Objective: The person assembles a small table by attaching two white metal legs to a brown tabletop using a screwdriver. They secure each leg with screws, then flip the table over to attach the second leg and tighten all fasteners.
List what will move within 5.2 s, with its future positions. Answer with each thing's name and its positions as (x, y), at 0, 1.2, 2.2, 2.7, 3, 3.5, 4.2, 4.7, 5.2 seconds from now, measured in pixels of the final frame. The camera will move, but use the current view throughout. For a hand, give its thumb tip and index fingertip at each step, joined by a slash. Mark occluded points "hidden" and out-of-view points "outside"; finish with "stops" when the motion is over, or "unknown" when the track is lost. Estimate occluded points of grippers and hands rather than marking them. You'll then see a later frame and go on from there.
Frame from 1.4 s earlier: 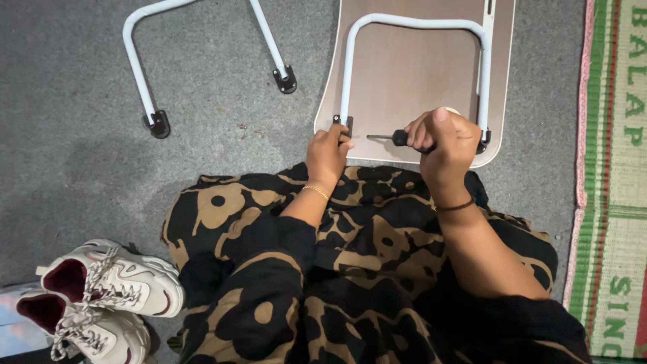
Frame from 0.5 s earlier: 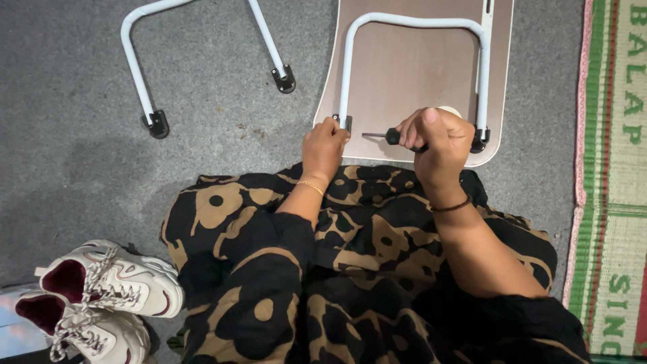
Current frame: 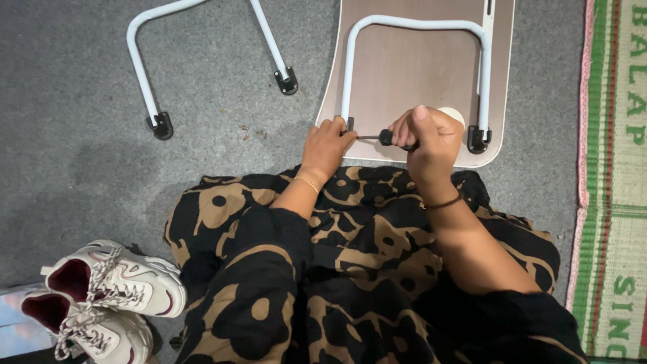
black and green screwdriver: (388, 138) (377, 133) (364, 122) (377, 114) (374, 104) (364, 109) (367, 85) (381, 91) (370, 79)
left hand: (349, 141)/(354, 138) (348, 141)/(344, 142) (348, 137)/(344, 139) (347, 136)/(345, 136) (345, 142)/(350, 129) (352, 125)/(354, 103) (384, 91)/(384, 74) (403, 99)/(391, 73) (398, 101)/(388, 90)
right hand: (420, 108)/(411, 143) (398, 100)/(392, 135) (364, 84)/(369, 118) (406, 60)/(395, 100) (400, 39)/(388, 76) (370, 54)/(368, 93) (339, 58)/(353, 70) (364, 71)/(394, 64) (352, 95)/(396, 80)

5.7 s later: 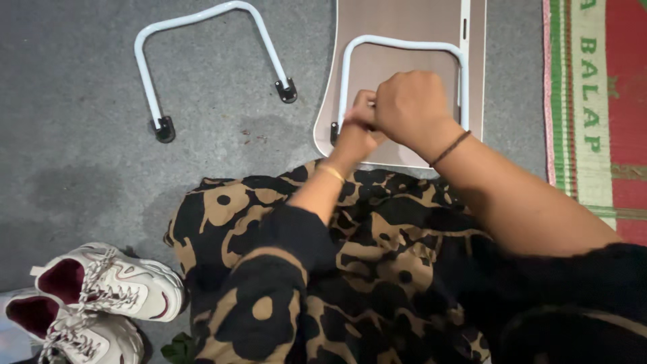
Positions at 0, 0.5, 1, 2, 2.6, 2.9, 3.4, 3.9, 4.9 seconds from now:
black and green screwdriver: (372, 106) (376, 116) (369, 110) (373, 111) (368, 118) (366, 121) (368, 117) (370, 114) hidden
left hand: (397, 132)/(395, 117) (402, 134)/(389, 97) (390, 135)/(388, 123) (403, 133)/(374, 103) (394, 115)/(385, 105) (389, 131)/(388, 104) (387, 138)/(389, 121) (394, 119)/(387, 100) (390, 130)/(387, 116)
right hand: (359, 117)/(403, 112) (372, 139)/(400, 100) (357, 124)/(396, 116) (363, 104)/(399, 113) (368, 113)/(380, 110) (372, 127)/(373, 112) (375, 131)/(377, 116) (372, 121)/(384, 101) (378, 129)/(364, 120)

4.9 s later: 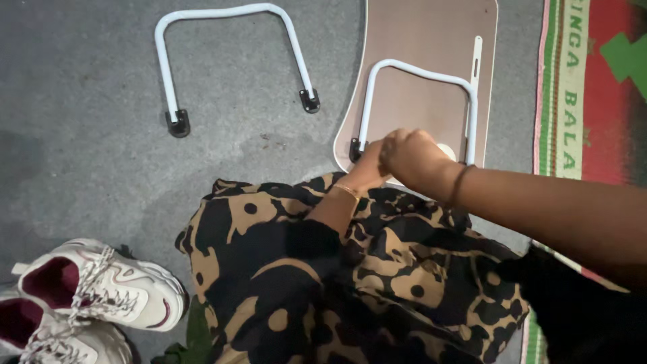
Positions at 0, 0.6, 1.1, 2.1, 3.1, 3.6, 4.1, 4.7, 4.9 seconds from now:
black and green screwdriver: hidden (410, 157) (407, 160) (401, 166) (426, 177) (422, 175) (412, 171) (391, 164) (388, 163)
left hand: (402, 165)/(399, 151) (426, 177)/(423, 153) (414, 168)/(411, 151) (274, 151)/(278, 149) (354, 172)/(348, 168) stops
right hand: (398, 166)/(383, 155) (409, 164)/(433, 172) (408, 165)/(401, 148) (399, 173)/(420, 154) (430, 190)/(442, 171) (429, 188)/(438, 169) (418, 182)/(423, 165) (404, 163)/(399, 157) (399, 163)/(398, 154)

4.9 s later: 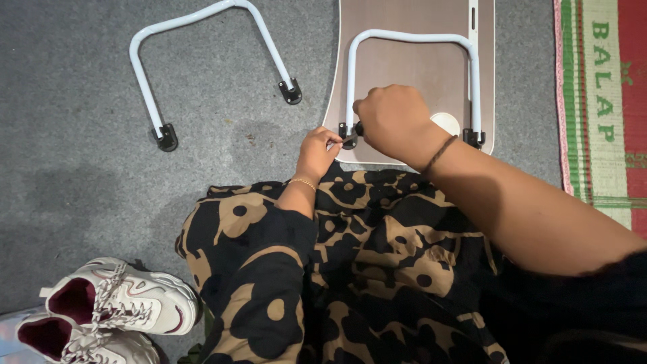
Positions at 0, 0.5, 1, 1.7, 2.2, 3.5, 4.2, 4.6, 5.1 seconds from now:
black and green screwdriver: (360, 128) (343, 131) (348, 129) (355, 124) (352, 123) (342, 115) (353, 118) stops
left hand: (340, 145)/(338, 142) (354, 140)/(348, 114) (378, 129)/(370, 111) (374, 124)/(364, 112) (365, 131)/(359, 110) (358, 131)/(352, 102) (358, 131)/(354, 113) (387, 153)/(366, 104) (368, 132)/(359, 99)
right hand: (371, 127)/(368, 118) (355, 122)/(354, 104) (362, 120)/(360, 105) (346, 104)/(372, 87) (352, 116)/(360, 88) (345, 120)/(342, 107) (358, 124)/(352, 106) (348, 119)/(387, 121) (351, 130)/(366, 115)

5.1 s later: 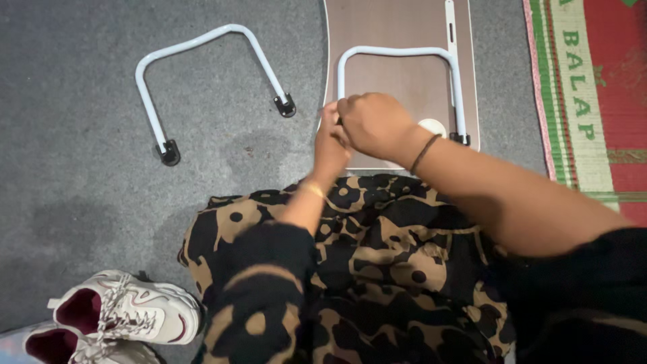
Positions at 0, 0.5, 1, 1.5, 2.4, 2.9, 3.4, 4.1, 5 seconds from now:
black and green screwdriver: (339, 119) (341, 125) hidden hidden (322, 126) (321, 126) (320, 127) hidden (343, 149)
left hand: (354, 136)/(343, 104) (363, 134)/(352, 123) (355, 135)/(350, 125) (369, 152)/(370, 133) (354, 137)/(342, 117) (345, 156)/(345, 149) (336, 135)/(329, 129) (348, 154)/(350, 148) (265, 164)/(261, 156)
right hand: (335, 133)/(349, 119) (352, 127)/(349, 114) (323, 139)/(344, 134) (349, 135)/(353, 125) (294, 144)/(326, 144) (319, 115)/(322, 142) (289, 129)/(295, 143) (335, 113)/(330, 138) (319, 154)/(329, 148)

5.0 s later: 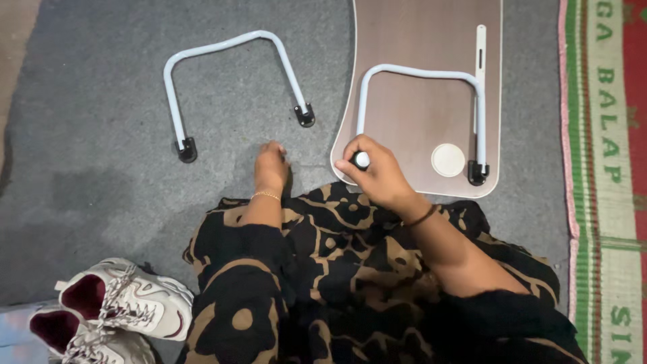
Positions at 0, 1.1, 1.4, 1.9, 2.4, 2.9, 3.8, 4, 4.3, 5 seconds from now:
black and green screwdriver: (360, 161) (440, 150) (440, 150) (444, 150) (437, 142) (422, 141) (406, 134) (402, 134) (388, 136) (392, 133)
left hand: (285, 162)/(282, 154) (363, 146)/(365, 144) (364, 149)/(366, 149) (362, 144)/(361, 147) (363, 138)/(361, 140) (361, 139)/(360, 140) (361, 140)/(359, 141) (357, 141)/(370, 142) (369, 142)/(375, 138) (369, 146)/(374, 139)
right hand: (336, 163)/(347, 158) (436, 132)/(448, 134) (433, 133)/(446, 135) (439, 133)/(451, 136) (432, 124)/(443, 126) (416, 123)/(426, 125) (402, 116)/(411, 119) (399, 114)/(407, 117) (390, 115)/(399, 117) (399, 103)/(407, 111)

